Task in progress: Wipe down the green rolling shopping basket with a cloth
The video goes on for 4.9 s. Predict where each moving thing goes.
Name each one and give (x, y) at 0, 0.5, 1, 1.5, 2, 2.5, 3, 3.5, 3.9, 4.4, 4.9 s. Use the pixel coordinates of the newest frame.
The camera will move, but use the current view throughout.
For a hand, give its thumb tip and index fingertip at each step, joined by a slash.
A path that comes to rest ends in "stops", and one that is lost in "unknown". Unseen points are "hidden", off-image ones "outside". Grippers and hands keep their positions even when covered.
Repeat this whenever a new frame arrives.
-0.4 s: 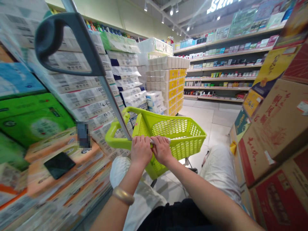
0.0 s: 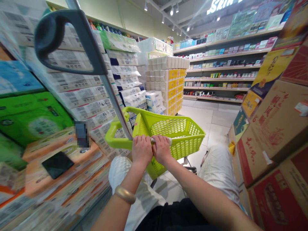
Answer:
small white cloth: (169, 141) (171, 141) (174, 141) (175, 140) (164, 140) (168, 140) (170, 140) (180, 142) (194, 141) (168, 142) (178, 143)
left hand: (151, 144)/(150, 142) (151, 144)/(150, 142) (150, 144)/(148, 142) (147, 144)/(146, 141) (147, 145)/(146, 142) (143, 145)/(142, 143) (156, 149)/(157, 142) stops
right hand: (153, 144)/(151, 139) (157, 143)/(154, 138) (159, 143)/(157, 138) (159, 142)/(157, 138) (163, 142)/(161, 139) (168, 143)/(164, 140) (171, 145)/(168, 140) (166, 145)/(164, 140) (180, 144)/(177, 140) (169, 147)/(165, 141) (162, 146)/(160, 141)

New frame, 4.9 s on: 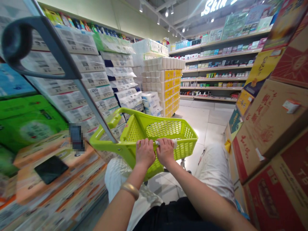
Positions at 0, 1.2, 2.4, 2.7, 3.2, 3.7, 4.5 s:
small white cloth: (174, 143) (159, 144) (185, 144) (160, 145) (174, 146) (183, 145) (174, 146)
right hand: (158, 147)/(156, 142) (160, 147)/(157, 144) (170, 146)/(168, 142) (161, 149)/(157, 145) (160, 148)/(157, 144) (168, 146)/(165, 143) (160, 148)/(156, 145)

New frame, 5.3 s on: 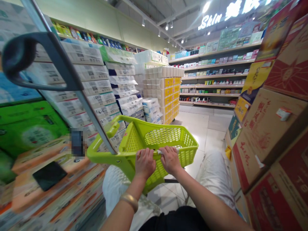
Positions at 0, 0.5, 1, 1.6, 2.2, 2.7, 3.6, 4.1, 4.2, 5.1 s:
small white cloth: (161, 151) (173, 152) (186, 151) (189, 149) (175, 149) (165, 151) (177, 148) (164, 150) (171, 150) (173, 149)
right hand: (163, 156)/(159, 151) (158, 156)/(156, 152) (171, 154)/(168, 150) (176, 152)/(173, 148) (175, 153)/(171, 149) (167, 155)/(163, 150) (178, 151)/(174, 147) (165, 154)/(161, 150) (173, 153)/(169, 149) (173, 151)/(170, 149)

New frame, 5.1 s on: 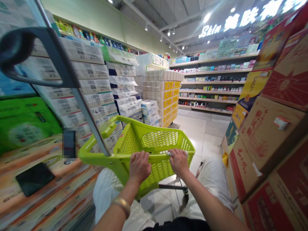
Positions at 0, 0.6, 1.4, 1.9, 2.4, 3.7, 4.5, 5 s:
small white cloth: (171, 153) (174, 154) (186, 152) (170, 152) (160, 153) (160, 153) (173, 152) (169, 153)
right hand: (171, 156)/(168, 153) (174, 157)/(170, 153) (171, 153)/(169, 150) (170, 154)/(167, 151) (161, 157)/(158, 152) (162, 157)/(158, 152) (173, 154)/(170, 152) (170, 155)/(166, 152)

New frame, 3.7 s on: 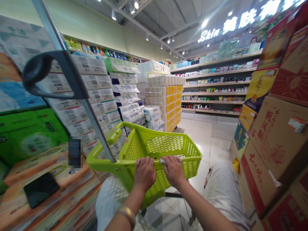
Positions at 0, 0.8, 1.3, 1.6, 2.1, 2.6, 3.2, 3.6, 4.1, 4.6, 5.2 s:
small white cloth: (164, 161) (178, 160) (174, 161) (175, 162) (186, 161) (178, 159) (184, 158) (166, 160) (171, 161) (182, 160) (187, 161)
left hand: (152, 169)/(153, 164) (151, 169)/(154, 162) (151, 170)/(154, 162) (153, 168)/(154, 164) (152, 169)/(154, 162) (152, 169)/(154, 162) (151, 169)/(153, 162) (160, 170)/(160, 156) (166, 173)/(167, 162) (163, 172)/(164, 163) (161, 172)/(162, 163)
right hand: (166, 165)/(162, 160) (178, 162)/(174, 159) (175, 163)/(170, 159) (160, 164)/(157, 160) (172, 162)/(168, 159) (179, 161)/(175, 159) (184, 160)/(180, 158) (166, 165)/(161, 159) (173, 162)/(170, 160) (182, 161)/(178, 159) (173, 163)/(170, 160)

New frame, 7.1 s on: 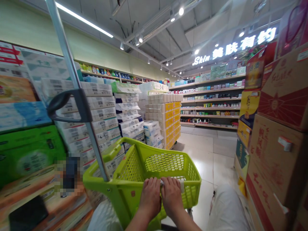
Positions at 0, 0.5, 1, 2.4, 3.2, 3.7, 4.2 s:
small white cloth: (180, 185) (187, 183) (200, 184) (166, 189) (166, 184) (168, 184) (189, 193)
left hand: (160, 194)/(161, 184) (160, 194)/(162, 182) (160, 194)/(162, 182) (154, 203)/(158, 189) (155, 198)/(158, 184) (156, 196)/(158, 187) (155, 202)/(157, 192)
right hand: (165, 187)/(160, 180) (173, 184)/(168, 179) (185, 182)/(181, 178) (170, 193)/(163, 183) (168, 188)/(164, 181) (170, 189)/(166, 182) (170, 192)/(168, 186)

